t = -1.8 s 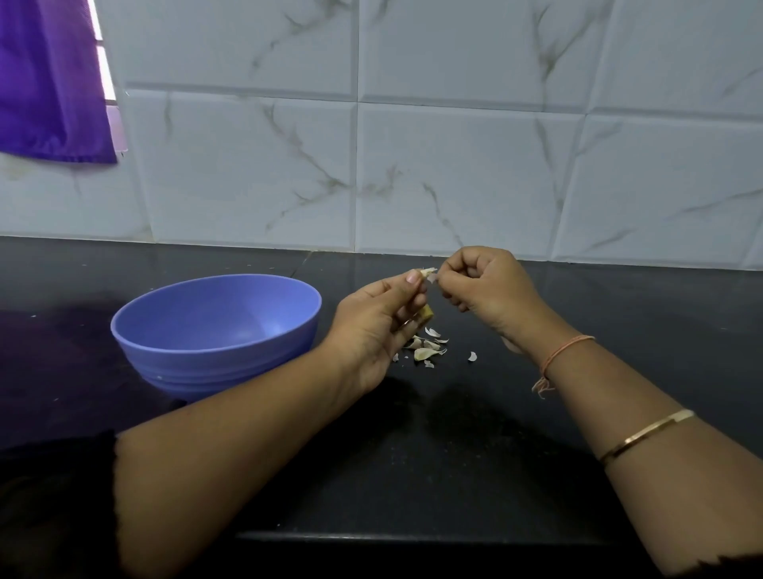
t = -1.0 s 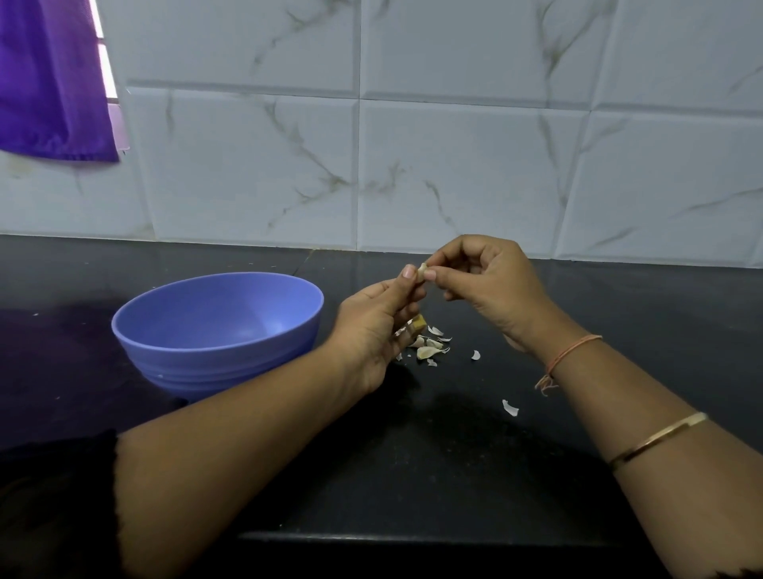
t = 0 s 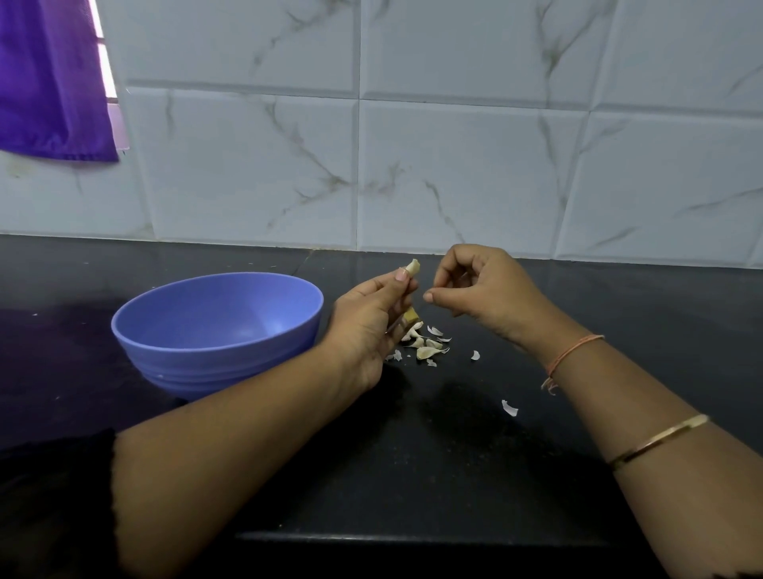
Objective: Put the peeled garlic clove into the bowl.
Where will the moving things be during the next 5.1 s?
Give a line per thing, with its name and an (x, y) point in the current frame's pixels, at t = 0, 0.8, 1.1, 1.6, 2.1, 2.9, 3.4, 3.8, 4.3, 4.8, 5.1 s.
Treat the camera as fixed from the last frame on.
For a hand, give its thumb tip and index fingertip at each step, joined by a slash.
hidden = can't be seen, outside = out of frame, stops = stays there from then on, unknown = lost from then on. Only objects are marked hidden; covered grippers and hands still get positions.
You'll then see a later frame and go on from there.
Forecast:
garlic clove: (412, 269) (418, 273) (432, 272) (420, 269) (425, 271) (413, 266) (405, 264) (418, 266) stops
left hand: (411, 271)/(417, 271) (419, 280)/(421, 269) (430, 280)/(431, 269) (421, 274)/(431, 281) (426, 276)/(435, 282) (411, 269)/(423, 276) (402, 261)/(421, 272) (419, 268)/(434, 280) stops
right hand: (422, 297)/(436, 292) (425, 275)/(422, 279) (425, 278)/(429, 281) (420, 273)/(418, 261) (422, 274)/(431, 269) (425, 277)/(430, 278) (418, 305)/(438, 295) (418, 281)/(425, 272) (425, 276)/(423, 274) (426, 277)/(423, 277) (422, 281)/(423, 282)

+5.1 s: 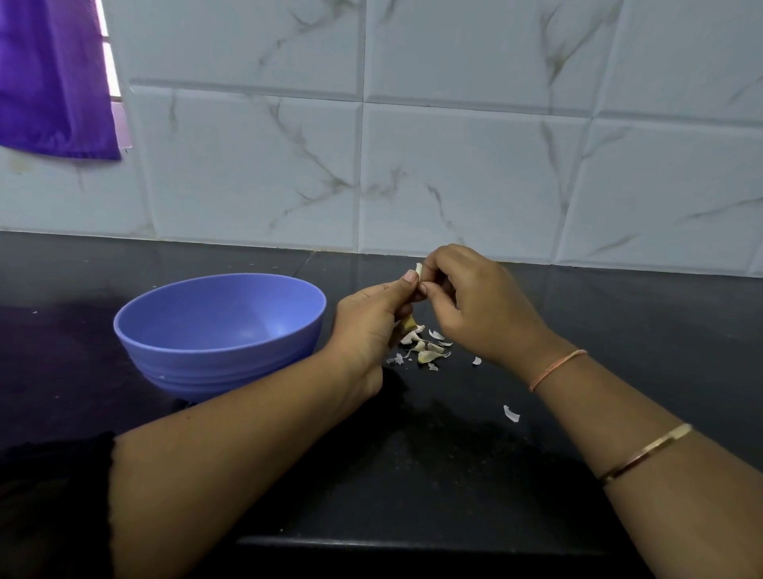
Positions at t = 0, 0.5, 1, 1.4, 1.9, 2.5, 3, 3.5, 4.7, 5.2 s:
garlic clove: (418, 270) (421, 269) (434, 271) (429, 272) (423, 274) (423, 269) (427, 276) (437, 274) (421, 278) (417, 277)
left hand: (421, 272)/(434, 286) (422, 272)/(424, 292) (422, 278)/(431, 283) (422, 285)/(430, 288) (425, 272)/(428, 271) (423, 266)/(427, 274) (427, 273)/(430, 286) (433, 278)/(440, 282) (427, 281)/(428, 270) (421, 281)/(425, 269)
right hand: (425, 285)/(426, 286) (441, 268)/(434, 263) (433, 272)/(434, 269) (426, 277)/(422, 273) (420, 283)/(412, 254) (430, 269)/(428, 275) (436, 277)/(437, 287) (445, 263)/(441, 274) (444, 266)/(433, 270) (435, 299)/(428, 293)

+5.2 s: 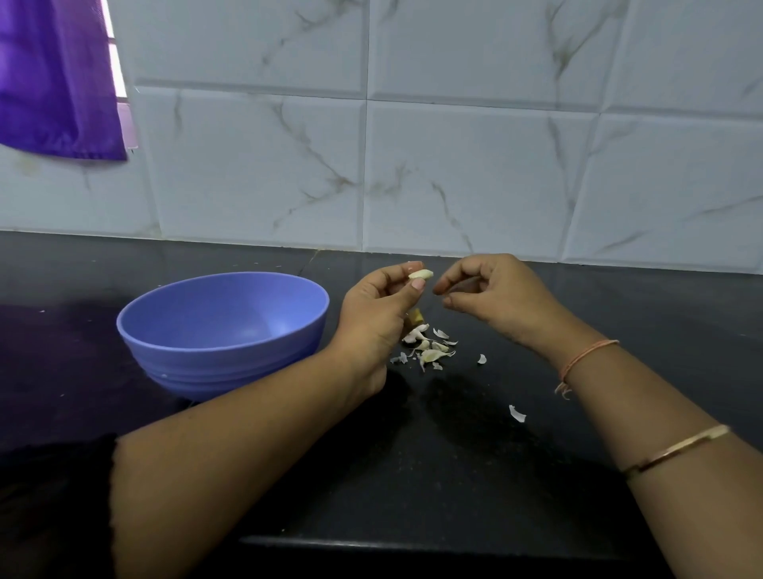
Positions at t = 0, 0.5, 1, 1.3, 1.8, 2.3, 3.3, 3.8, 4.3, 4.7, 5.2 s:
garlic clove: (421, 275) (424, 279) (427, 276) (429, 281) (432, 290) (432, 293) (427, 283) stops
left hand: (425, 279)/(429, 266) (431, 290)/(432, 268) (423, 274)/(424, 270) (426, 280)/(427, 272) (432, 285)/(438, 275) (429, 283)/(433, 276) (426, 277)/(422, 272) (424, 278)/(413, 270) (429, 280)/(418, 273) stops
right hand: (439, 297)/(432, 291) (429, 282)/(425, 276) (436, 276)/(426, 276) (431, 281)/(427, 285) (435, 297)/(435, 304) (433, 292)/(436, 298) (427, 280)/(427, 263) (427, 276)/(427, 278) (431, 276)/(432, 281) (432, 276)/(432, 283) (442, 278)/(434, 284)

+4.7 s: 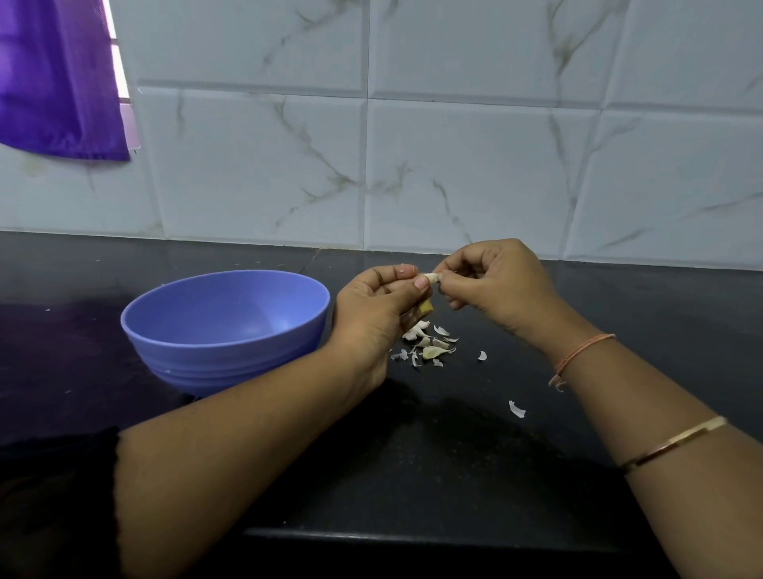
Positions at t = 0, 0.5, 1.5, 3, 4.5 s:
garlic clove: (432, 278) (432, 277) (415, 274) (429, 277) (414, 276)
left hand: (429, 278)/(419, 270) (427, 278)/(420, 270) (406, 263)/(422, 273) (425, 279)/(433, 271) (415, 275)/(416, 272)
right hand: (432, 273)/(432, 281) (442, 275)/(435, 281) (432, 271)/(431, 268) (435, 271)/(428, 276) (413, 281)/(415, 275)

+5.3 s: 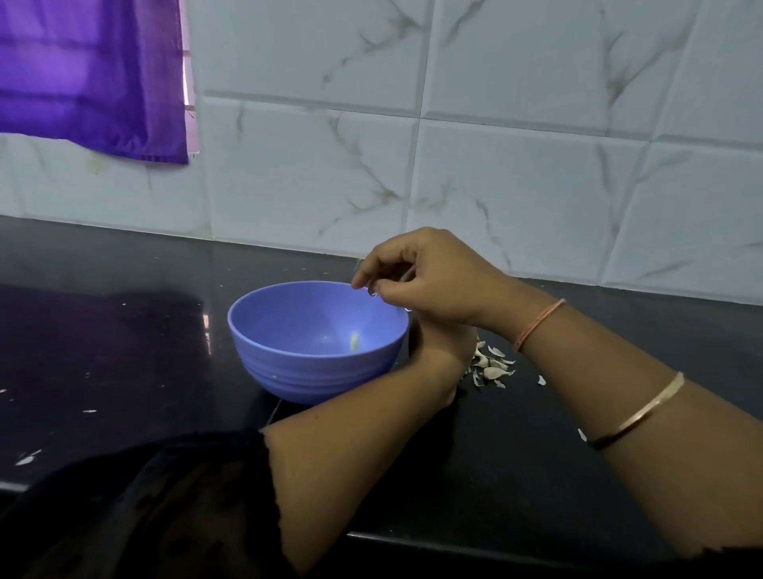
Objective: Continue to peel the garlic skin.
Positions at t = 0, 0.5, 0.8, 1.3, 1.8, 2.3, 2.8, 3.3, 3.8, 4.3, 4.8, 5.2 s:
small garlic clove: (476, 342) (476, 342) (476, 342) (476, 342) (478, 339) (486, 316) (488, 311) (493, 313) (490, 312) (499, 308) (509, 303) (496, 304)
right hand: (383, 284)/(353, 289) (504, 281)/(504, 298) (495, 329)/(505, 347) (499, 321)/(475, 315) (476, 334)/(474, 333) (486, 320)/(484, 312) (482, 316)/(482, 304) (490, 306)/(483, 297) (487, 314)/(490, 307) (526, 313)/(515, 316) (505, 302)/(494, 294) (498, 298)/(492, 295)

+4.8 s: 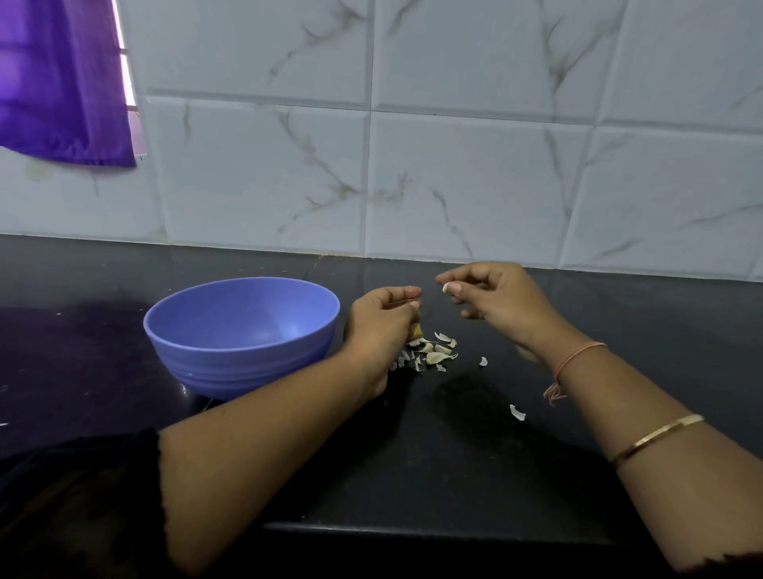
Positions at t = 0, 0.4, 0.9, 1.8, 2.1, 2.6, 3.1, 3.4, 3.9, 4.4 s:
small garlic clove: (447, 288) (432, 290) (428, 286) (432, 292) (431, 292) (431, 283) (429, 283) (427, 284) (424, 284) (431, 292)
left hand: (417, 303)/(424, 290) (436, 291)/(437, 291) (432, 290)/(433, 288) (435, 295)/(436, 297) (435, 295)/(435, 297) (430, 288)/(436, 288) (423, 285)/(431, 285) (425, 280)/(431, 283) (420, 280)/(425, 283) (432, 281)/(430, 285)
right hand: (444, 287)/(432, 279) (434, 284)/(426, 280) (432, 284)/(423, 280) (436, 288)/(427, 299) (434, 289)/(427, 300) (443, 277)/(430, 283) (446, 280)/(431, 284) (430, 285)/(430, 285) (434, 286)/(427, 286) (434, 286)/(431, 292)

